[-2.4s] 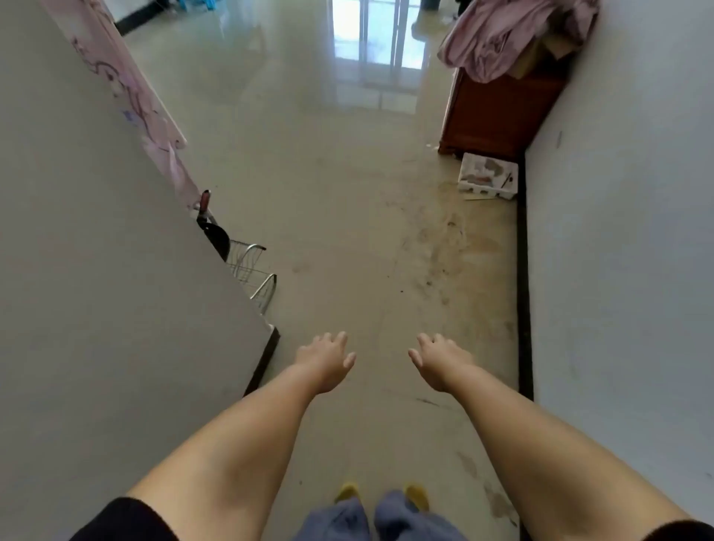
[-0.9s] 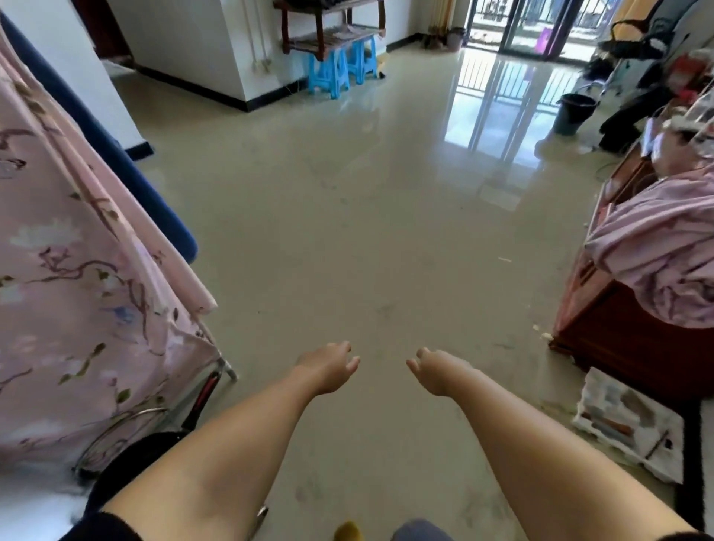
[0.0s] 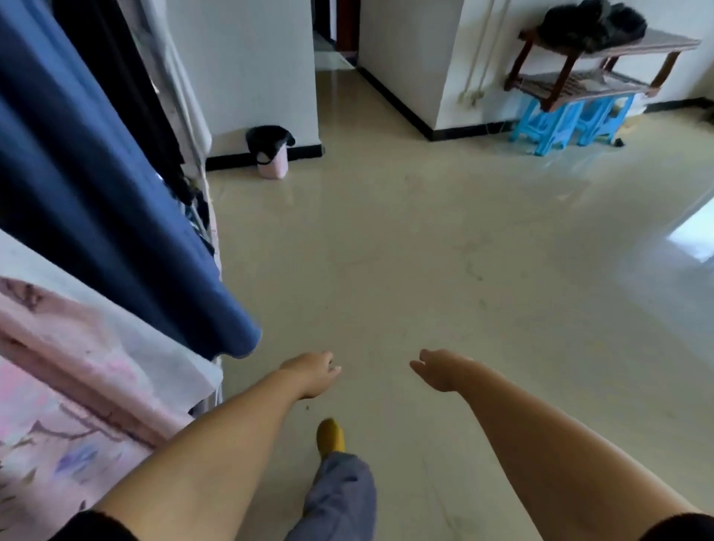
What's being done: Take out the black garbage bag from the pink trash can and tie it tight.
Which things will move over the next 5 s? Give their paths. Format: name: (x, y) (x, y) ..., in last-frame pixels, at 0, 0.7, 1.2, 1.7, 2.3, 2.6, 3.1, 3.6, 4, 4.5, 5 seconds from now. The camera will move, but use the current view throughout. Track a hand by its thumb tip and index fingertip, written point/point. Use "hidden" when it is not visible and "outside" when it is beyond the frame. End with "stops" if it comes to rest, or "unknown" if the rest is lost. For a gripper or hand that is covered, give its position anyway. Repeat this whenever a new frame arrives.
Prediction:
left hand: (339, 364)/(327, 362) (325, 188)/(317, 197) (320, 133)/(316, 142) (298, 98)/(294, 107) (285, 112)/(283, 119) (271, 137)/(268, 142) (266, 144)/(266, 149) (267, 151)/(268, 155) (268, 164)/(274, 171) (261, 163)/(258, 165) (267, 159)/(267, 160)
right hand: (413, 359)/(425, 350) (377, 185)/(384, 188) (355, 128)/(360, 134) (329, 97)/(334, 104) (307, 107)/(311, 113) (289, 133)/(292, 139) (282, 140)/(282, 143) (288, 146)/(289, 153) (295, 145)/(296, 147) (297, 143)/(298, 139) (295, 141)/(292, 139)

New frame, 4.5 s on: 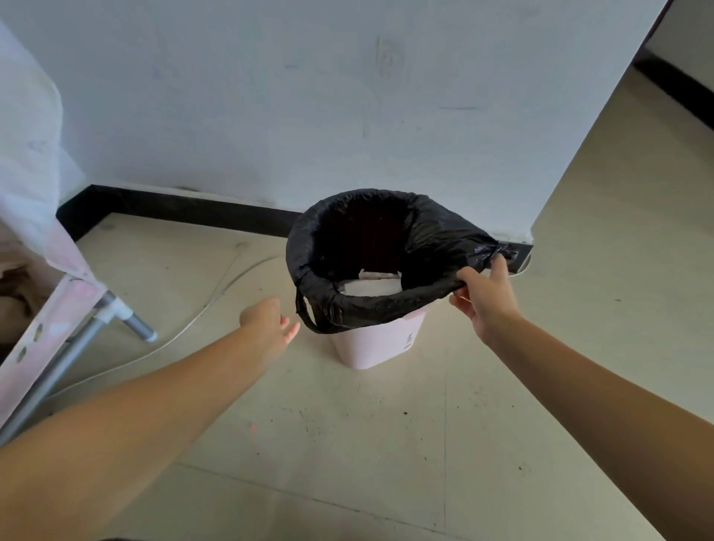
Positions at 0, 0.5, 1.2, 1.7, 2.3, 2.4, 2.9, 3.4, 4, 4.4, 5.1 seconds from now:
black garbage bag: (385, 257) (378, 252) (378, 241) (385, 245) (383, 256) (384, 259) (374, 260) (380, 204) (461, 242) (422, 365) (427, 350)
pink trash can: (376, 335) (376, 335) (376, 335) (376, 335) (376, 335) (376, 335) (376, 335) (364, 288) (327, 233) stops
left hand: (280, 315)/(279, 308) (314, 301)/(318, 298) (396, 216)/(410, 218) (348, 212)/(355, 203) (392, 185)/(383, 195) (417, 211)/(394, 210) (379, 223)/(395, 225) (314, 276)/(310, 271) (316, 231)/(308, 242) (432, 301)/(421, 289) (381, 251)/(405, 249)
right hand: (458, 277)/(471, 256) (452, 273)/(442, 259) (378, 245)/(377, 246) (403, 259)/(405, 259) (394, 242)/(395, 250) (394, 247)/(392, 264) (379, 246)/(371, 223) (420, 147)/(407, 139) (499, 175)/(490, 162) (426, 319)/(423, 313) (453, 260)/(452, 248)

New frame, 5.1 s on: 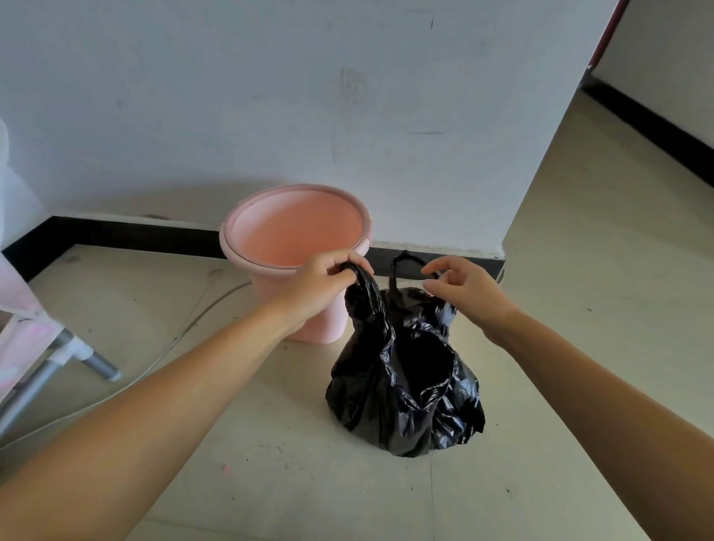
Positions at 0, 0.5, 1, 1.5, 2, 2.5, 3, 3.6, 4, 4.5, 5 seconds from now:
black garbage bag: (404, 374) (406, 365) (400, 358) (394, 374) (395, 363) (393, 374) (372, 390) (368, 391) (367, 391) (376, 426) (383, 428)
left hand: (350, 275)/(374, 273) (361, 248)/(365, 254) (348, 237)/(366, 246) (419, 262)/(455, 254) (365, 249)/(371, 253) (373, 309)/(385, 312) (369, 302)/(377, 309) (268, 348)/(269, 351) (332, 314)/(336, 325) (381, 350)/(396, 341) (392, 364)/(377, 372)
right hand: (423, 281)/(422, 269) (424, 279)/(457, 253) (427, 227)/(423, 225) (370, 300)/(373, 293) (399, 270)/(388, 287) (394, 312)/(399, 322) (394, 298)/(385, 294) (496, 371)/(496, 382) (443, 289)/(440, 303) (381, 330)/(388, 334) (402, 369)/(414, 373)

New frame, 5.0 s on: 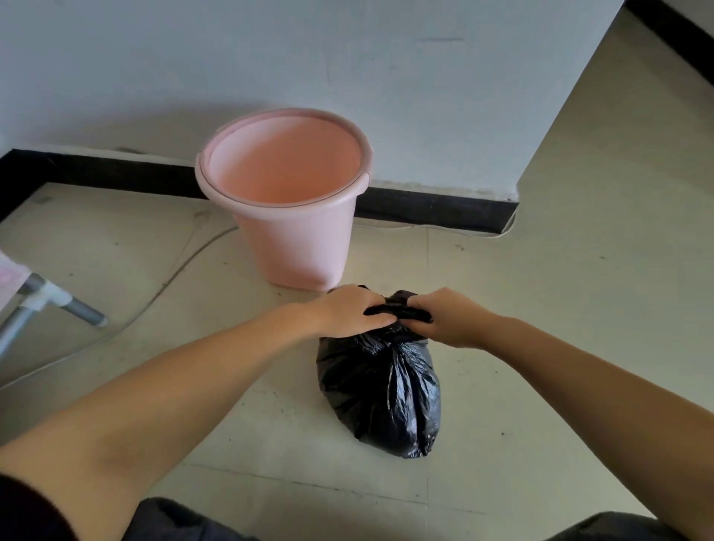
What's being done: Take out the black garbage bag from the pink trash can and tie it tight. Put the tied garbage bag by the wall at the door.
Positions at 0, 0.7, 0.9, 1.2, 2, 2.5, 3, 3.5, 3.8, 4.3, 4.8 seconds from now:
black garbage bag: (380, 379) (437, 266) hidden hidden hidden hidden hidden hidden hidden hidden hidden
left hand: (392, 315)/(376, 323) (453, 182)/(417, 212) outside unknown
right hand: (403, 320)/(415, 325) (488, 174)/(498, 191) outside unknown

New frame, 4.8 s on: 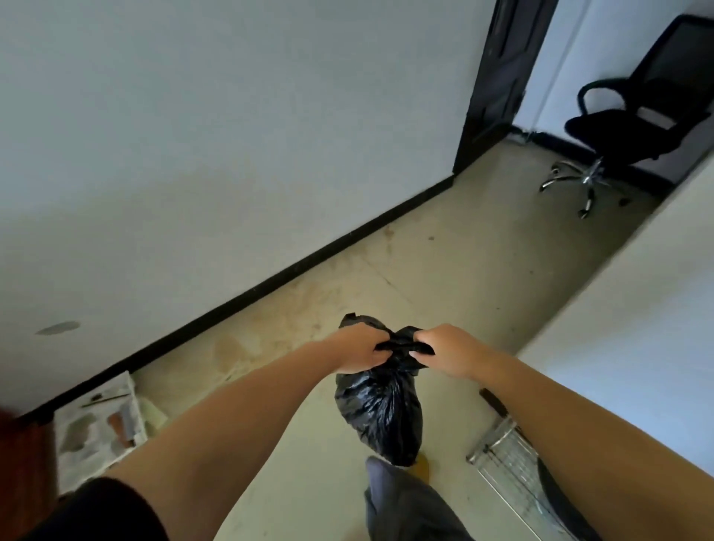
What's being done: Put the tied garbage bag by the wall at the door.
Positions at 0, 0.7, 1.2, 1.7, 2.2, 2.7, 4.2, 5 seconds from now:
black garbage bag: (380, 398) (445, 207) (450, 145) (484, 122) (473, 151) (448, 185) stops
left hand: (388, 350)/(379, 356) (445, 177)/(439, 183) (461, 120)/(456, 125) (479, 104)/(478, 110) (454, 131)/(453, 133) (432, 137)/(427, 140) (463, 80)/(459, 82) (427, 113)/(417, 118)
right hand: (412, 351)/(426, 356) (458, 177)/(464, 180) (474, 125)/(474, 129) (489, 102)/(492, 108) (470, 137)/(474, 137) (452, 175)/(456, 175) (489, 76)/(488, 78) (437, 101)/(429, 106)

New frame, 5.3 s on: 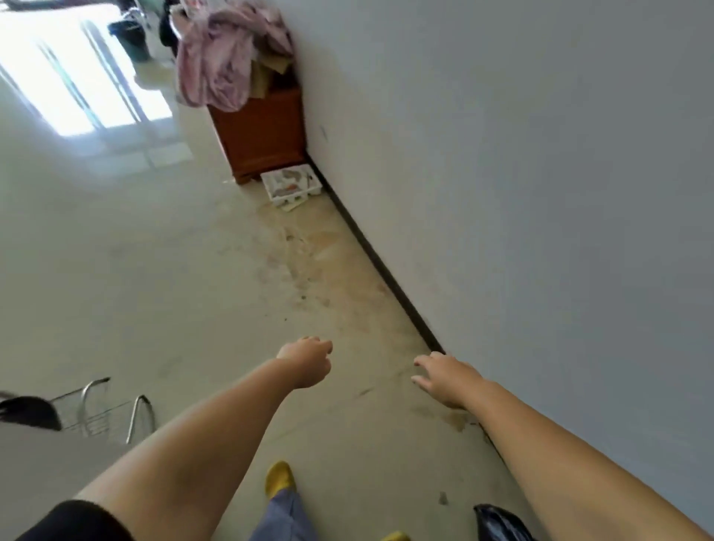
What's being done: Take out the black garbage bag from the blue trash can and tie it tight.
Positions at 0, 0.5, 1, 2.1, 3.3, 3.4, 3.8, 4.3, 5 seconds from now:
left hand: (327, 355)/(329, 347) (185, 343)/(184, 345) (144, 263)/(143, 272) (64, 107)/(65, 118) (44, 22)/(45, 32) (45, 19)/(46, 28) outside/(51, 7) outside outside
right hand: (411, 372)/(414, 358) (231, 333)/(244, 323) (172, 254)/(185, 252) (88, 104)/(101, 111) (64, 19)/(73, 27) (65, 17)/(75, 24) outside/(79, 3) outside outside

